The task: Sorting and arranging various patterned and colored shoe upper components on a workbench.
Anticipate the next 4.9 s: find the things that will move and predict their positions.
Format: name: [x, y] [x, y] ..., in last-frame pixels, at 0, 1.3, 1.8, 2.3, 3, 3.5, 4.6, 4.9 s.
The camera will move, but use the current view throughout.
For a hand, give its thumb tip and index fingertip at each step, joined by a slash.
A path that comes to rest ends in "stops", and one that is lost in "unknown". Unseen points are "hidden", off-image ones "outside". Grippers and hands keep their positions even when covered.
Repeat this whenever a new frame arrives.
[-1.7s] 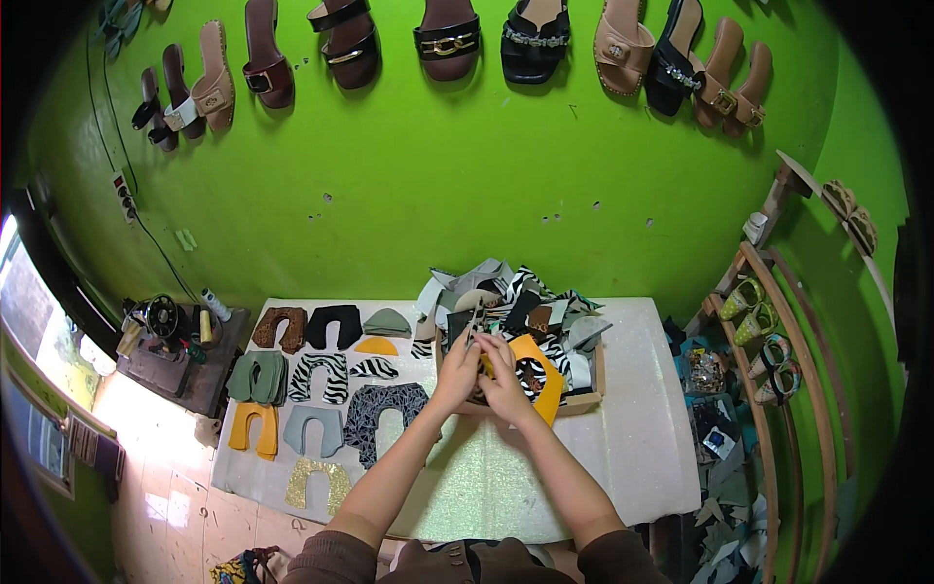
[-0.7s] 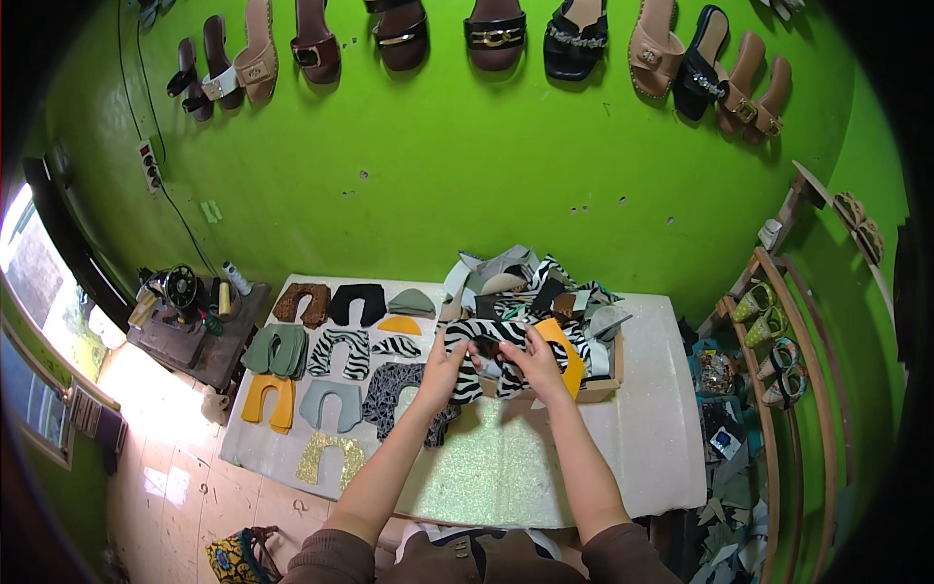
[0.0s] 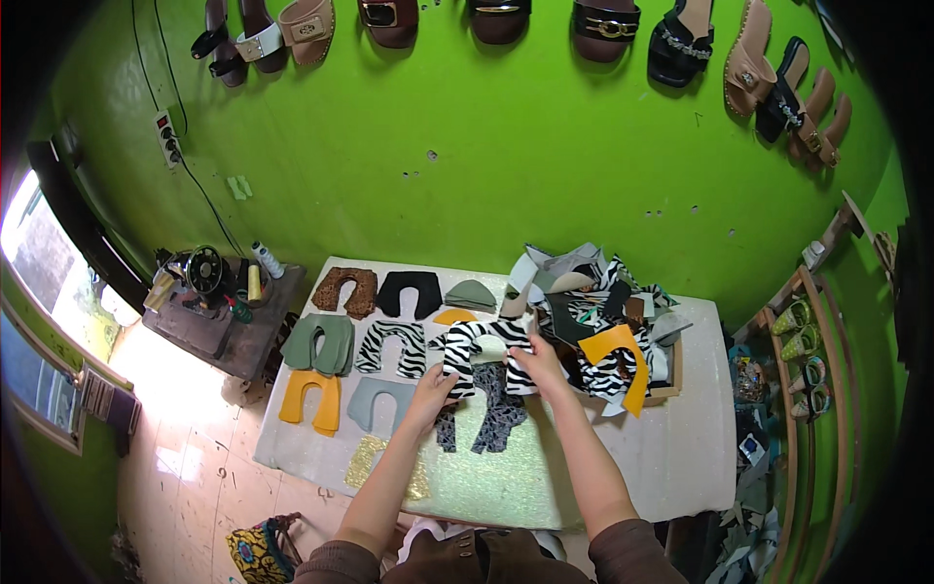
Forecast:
zebra-print shoe upper: [485, 336] [398, 335] [407, 337] [402, 335] [392, 340] stops
left hand: [456, 375]/[458, 369] [396, 364]/[377, 338] [392, 362]/[379, 333] [392, 357]/[379, 329] [426, 370]/[434, 347] [531, 386]/[545, 356] [559, 373]/[566, 346] [558, 370]/[563, 343]
right hand: [511, 351]/[510, 343] [414, 358]/[429, 345] [414, 368]/[431, 344] [412, 361]/[428, 340] [447, 373]/[448, 351] [532, 392]/[531, 375] [612, 357]/[606, 329] [616, 346]/[610, 330]

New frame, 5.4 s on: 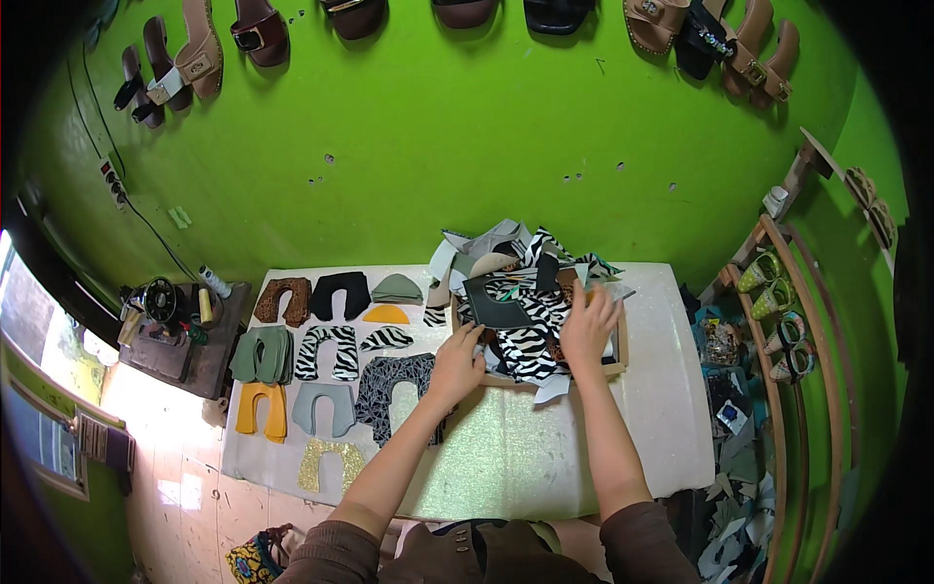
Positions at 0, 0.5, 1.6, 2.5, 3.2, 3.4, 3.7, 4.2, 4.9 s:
zebra-print upper with green edge: hidden hidden [578, 301] [600, 273] [502, 315] [505, 316] [500, 318] [499, 317] [505, 311]
yellow U-shaped shoe upper: [564, 334] [595, 340] stops
left hand: [477, 355]/[478, 325] [485, 358]/[493, 328] [495, 340]/[497, 312] [477, 340]/[478, 321] [483, 343]/[484, 351] [480, 345]/[477, 346] [484, 344]/[462, 334] [488, 346]/[456, 315] [494, 343]/[456, 311]
right hand: [581, 310]/[582, 291] [504, 356]/[528, 325] [579, 334]/[586, 306] [599, 323]/[617, 297] [494, 371]/[501, 337] [489, 375]/[498, 344] [499, 368]/[494, 350] [517, 335]/[535, 306] [531, 326]/[549, 304]

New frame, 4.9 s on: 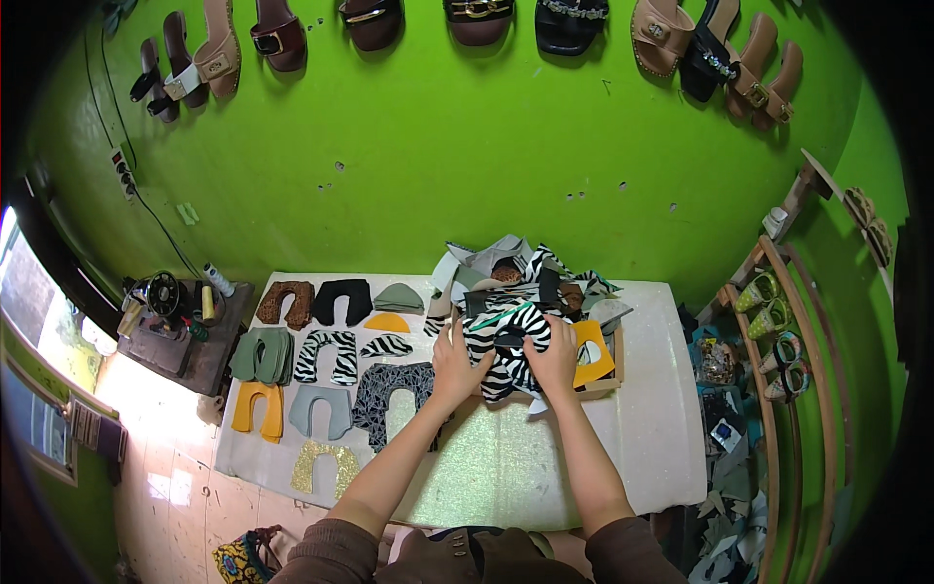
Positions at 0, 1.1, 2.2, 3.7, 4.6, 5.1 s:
zebra-print upper with green edge: [505, 324] [525, 340] [450, 372] [333, 358] [333, 346] [333, 343]
left hand: [493, 355]/[457, 322] [515, 366]/[515, 349] [433, 387]/[440, 376] [317, 378]/[320, 369] [317, 365]/[317, 350] [331, 364]/[323, 340]
right hand: [530, 339]/[548, 319] [545, 344]/[562, 312] [476, 368]/[489, 369] [364, 384]/[368, 372] [361, 371]/[372, 355] [352, 367]/[368, 351]

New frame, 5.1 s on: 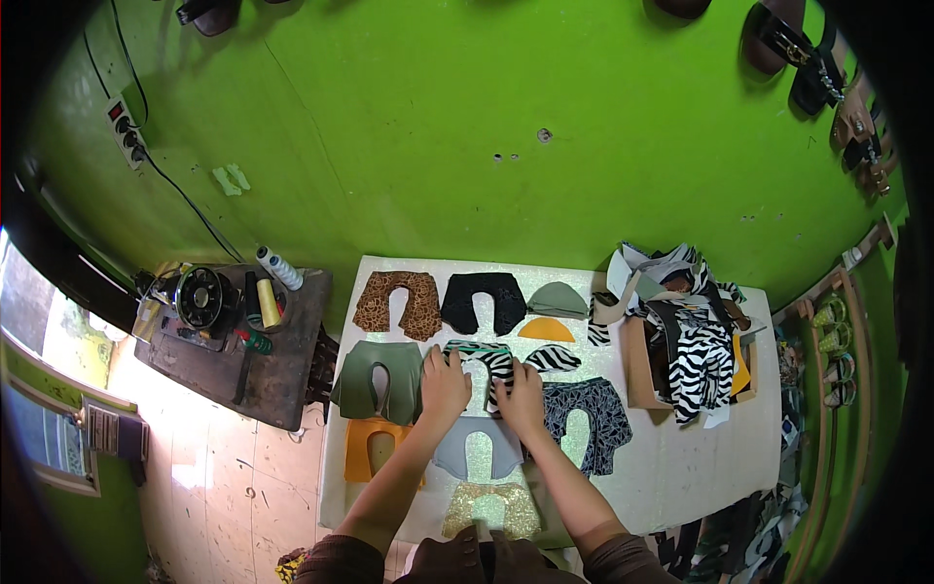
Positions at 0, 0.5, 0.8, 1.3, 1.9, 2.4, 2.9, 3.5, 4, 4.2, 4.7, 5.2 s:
left hand: [466, 378]/[453, 349] [461, 385]/[452, 351] [476, 386]/[457, 355] [477, 402]/[463, 373] [564, 430]/[561, 401] [637, 432]/[635, 398] [674, 391]/[674, 352] [666, 374]/[661, 339] [673, 364]/[664, 336] [671, 366]/[663, 338] [667, 371]/[659, 344] [670, 374]/[665, 347]
right hand: [500, 384]/[517, 361] [493, 390]/[512, 358] [489, 391]/[505, 363] [495, 398]/[499, 376] [573, 427]/[574, 405] [647, 437]/[646, 416] [690, 399]/[691, 381] [689, 360]/[693, 340] [692, 341]/[690, 324] [681, 347]/[677, 327] [681, 350]/[678, 334] [678, 359]/[677, 339]

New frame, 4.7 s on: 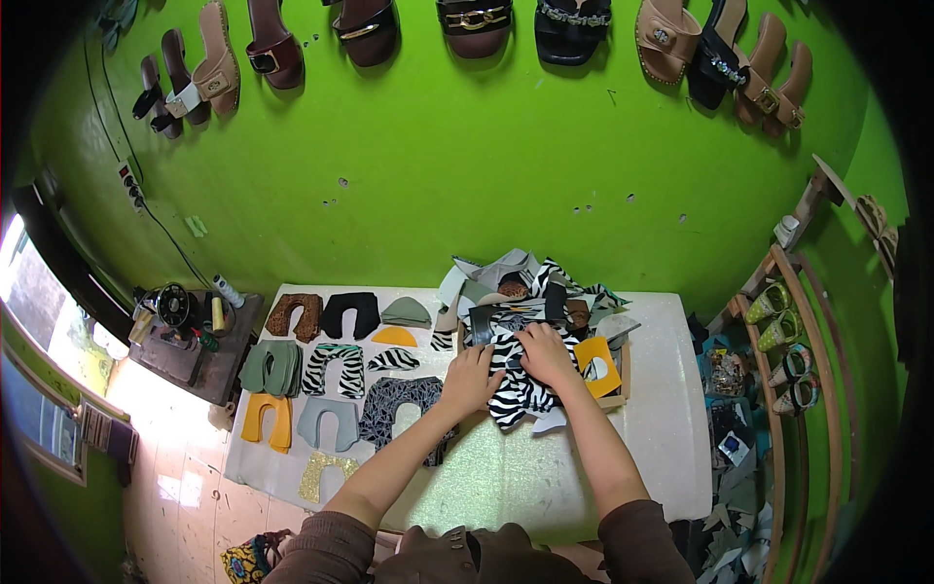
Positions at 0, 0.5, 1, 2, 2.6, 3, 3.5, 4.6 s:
zebra-print shoe upper: [511, 366] [511, 367] [507, 360] [498, 376] [423, 373] [371, 386] [352, 377] [346, 361]
left hand: [501, 372]/[489, 346] [502, 375]/[494, 348] [511, 358]/[491, 329] [479, 368]/[481, 359] [400, 394]/[404, 382] [353, 404]/[356, 393] [328, 404]/[332, 397] [329, 382]/[321, 367]
right hand: [526, 354]/[519, 338] [520, 363]/[514, 342] [523, 353]/[517, 332] [525, 372]/[524, 348] [449, 391]/[448, 375] [394, 417]/[394, 402] [379, 400]/[384, 391] [372, 384]/[380, 369]

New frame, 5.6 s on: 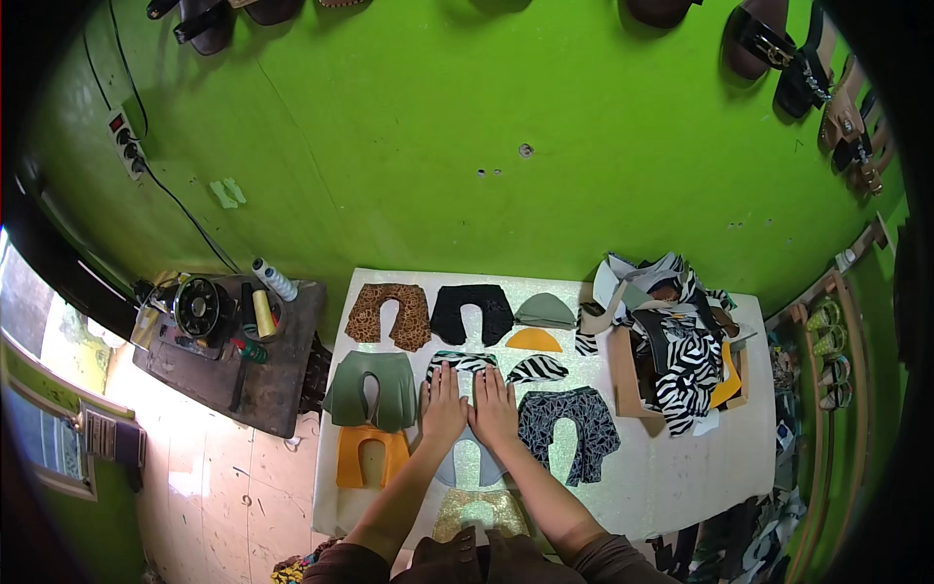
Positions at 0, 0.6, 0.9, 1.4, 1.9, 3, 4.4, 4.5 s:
zebra-print shoe upper: [687, 375] [687, 375] [687, 375] [687, 375] [672, 388] [691, 380] [671, 421] [672, 420]
right hand: [468, 402]/[481, 374] [477, 417]/[484, 385] [527, 431]/[531, 406] [650, 398]/[651, 375] [673, 372]/[681, 346] [700, 360]/[701, 338] [673, 398]/[674, 382] [674, 398]/[674, 382]

